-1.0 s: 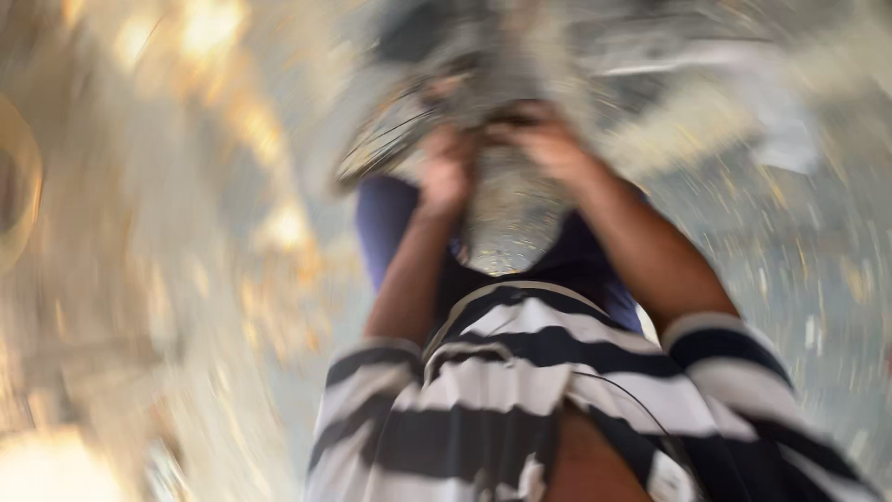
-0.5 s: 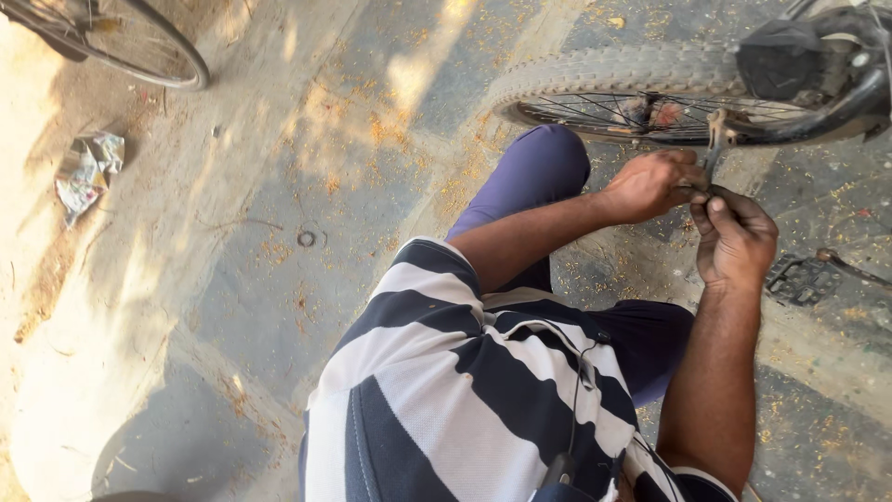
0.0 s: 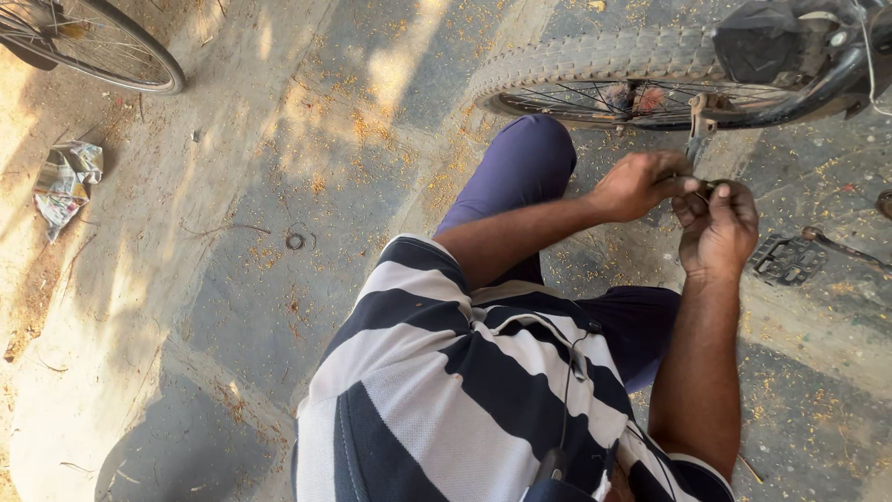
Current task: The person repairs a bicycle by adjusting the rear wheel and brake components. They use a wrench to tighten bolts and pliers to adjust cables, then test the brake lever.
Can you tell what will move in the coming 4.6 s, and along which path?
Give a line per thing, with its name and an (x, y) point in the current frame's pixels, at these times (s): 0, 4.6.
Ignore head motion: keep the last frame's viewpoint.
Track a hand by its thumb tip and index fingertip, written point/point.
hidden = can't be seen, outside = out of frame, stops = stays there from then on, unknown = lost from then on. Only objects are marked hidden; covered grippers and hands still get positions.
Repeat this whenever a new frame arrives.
left hand: (694, 186)/(685, 180) (774, 238)/(771, 218)
right hand: (725, 171)/(721, 176) (556, 460)/(553, 449)

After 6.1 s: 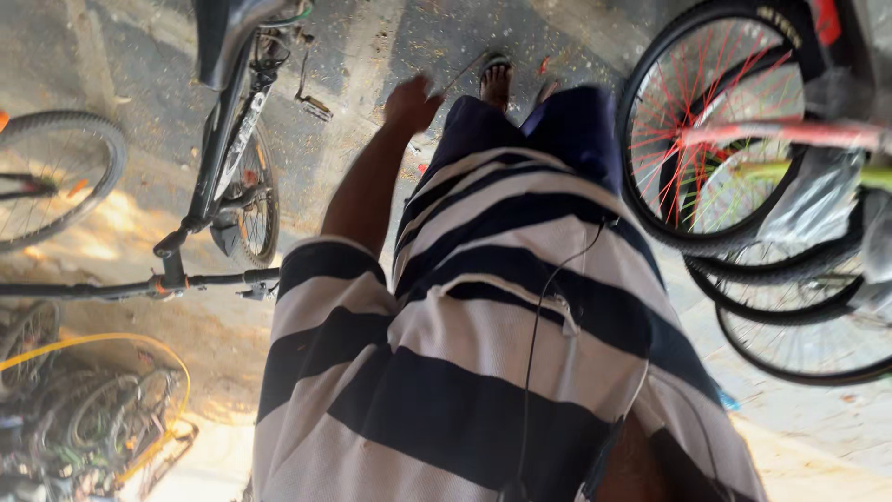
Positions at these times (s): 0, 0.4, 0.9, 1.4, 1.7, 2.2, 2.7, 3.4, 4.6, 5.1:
left hand: (456, 88)/(436, 62) (487, 7)/outside outside outside outside outside outside unknown
right hand: (620, 182)/(635, 176) outside outside outside unknown

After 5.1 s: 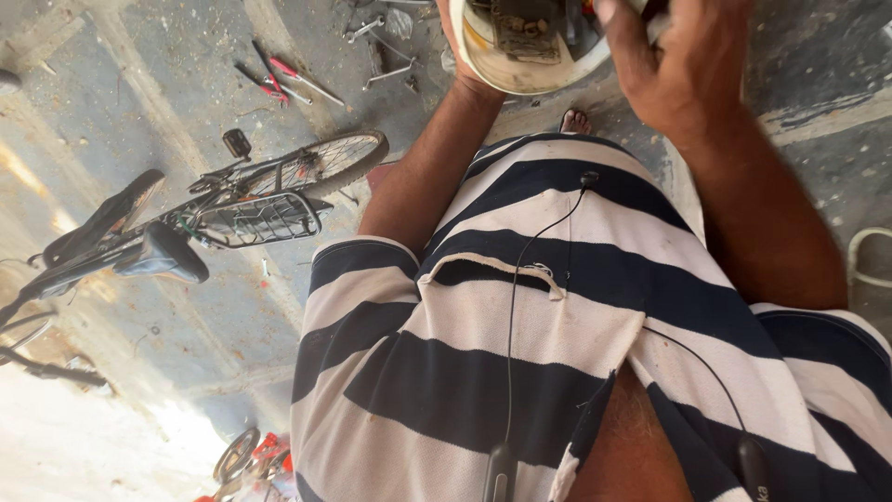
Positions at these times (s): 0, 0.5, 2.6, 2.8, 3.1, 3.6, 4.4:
white plastic tub with yellow and green label: (537, 39) (535, 19) (528, 19) (501, 12) (478, 18) (477, 22) (617, 35)
left hand: outside outside outside outside outside outside (508, 62)/(527, 63)

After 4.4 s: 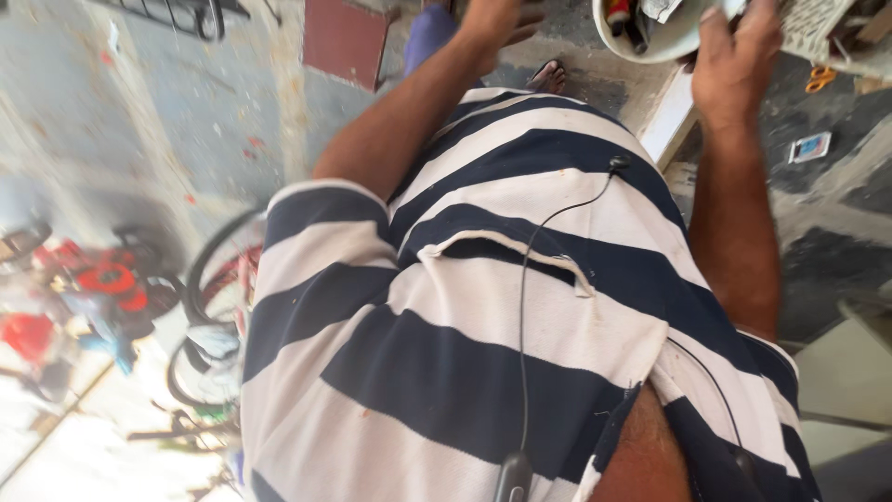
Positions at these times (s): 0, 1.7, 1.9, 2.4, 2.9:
white plastic tub with yellow and green label: (655, 25) outside outside stops
right hand: (713, 17)/(723, 15) outside outside outside outside

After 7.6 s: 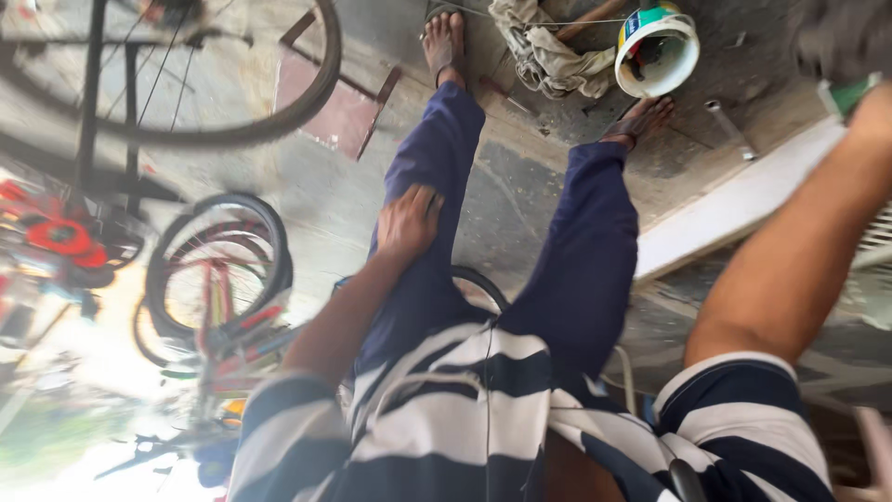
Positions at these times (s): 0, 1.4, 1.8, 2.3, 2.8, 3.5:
pliers with pinkish-red handles: hidden hidden (421, 255) (281, 219) (61, 185) outside
left hand: (443, 196)/(435, 195) (341, 305)/(347, 301) (251, 321)/(272, 327) (163, 272)/(181, 271) (66, 245)/(76, 238) outside
right hand: (854, 11)/(868, 14) (552, 287)/(577, 292) (416, 270)/(441, 272) (284, 241)/(301, 234) (79, 213)/(99, 201) outside

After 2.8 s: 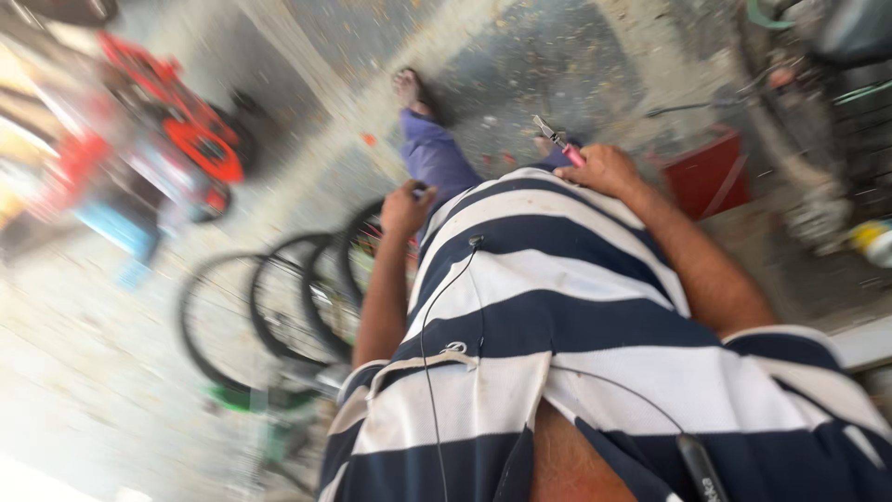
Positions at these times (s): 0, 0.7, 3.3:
pliers with pinkish-red handles: (562, 144) outside outside
left hand: (435, 191)/(423, 188) outside unknown
right hand: (560, 176)/(588, 176) (426, 10)/(445, 29) outside

